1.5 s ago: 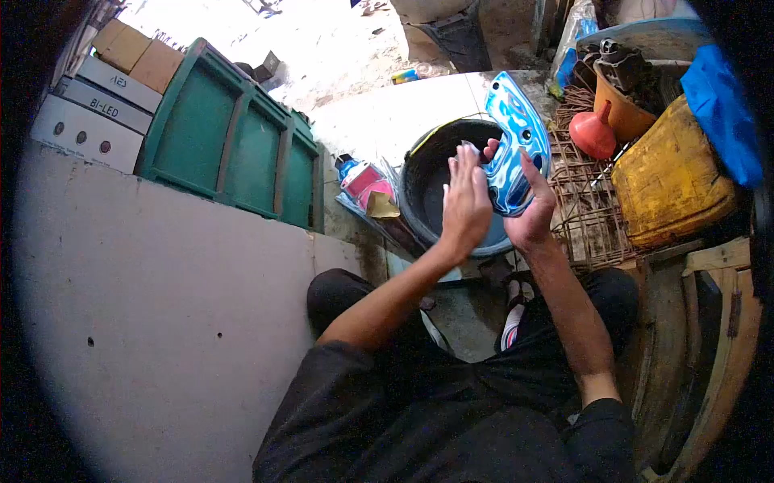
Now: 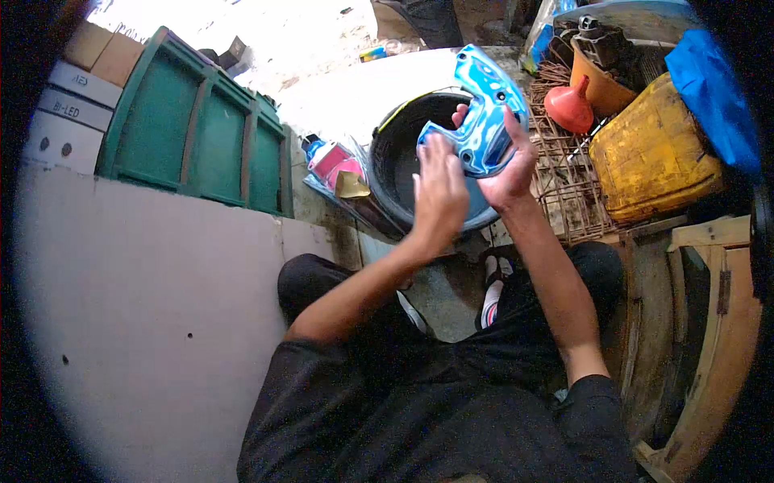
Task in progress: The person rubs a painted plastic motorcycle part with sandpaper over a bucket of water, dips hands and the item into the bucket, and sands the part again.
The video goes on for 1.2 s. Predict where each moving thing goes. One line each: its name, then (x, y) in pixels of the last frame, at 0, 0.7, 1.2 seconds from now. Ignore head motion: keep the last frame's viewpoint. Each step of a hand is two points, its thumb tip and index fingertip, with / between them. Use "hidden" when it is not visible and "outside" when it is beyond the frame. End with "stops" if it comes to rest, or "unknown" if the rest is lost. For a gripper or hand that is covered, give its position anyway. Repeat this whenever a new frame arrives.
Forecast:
blue and white painted plastic motorcycle part: (486, 123) (500, 130) (507, 129)
left hand: (450, 158)/(438, 136) (457, 156)/(441, 123) (471, 172)/(472, 132)
right hand: (508, 107)/(480, 96) (549, 112)/(511, 91) (558, 112)/(519, 90)

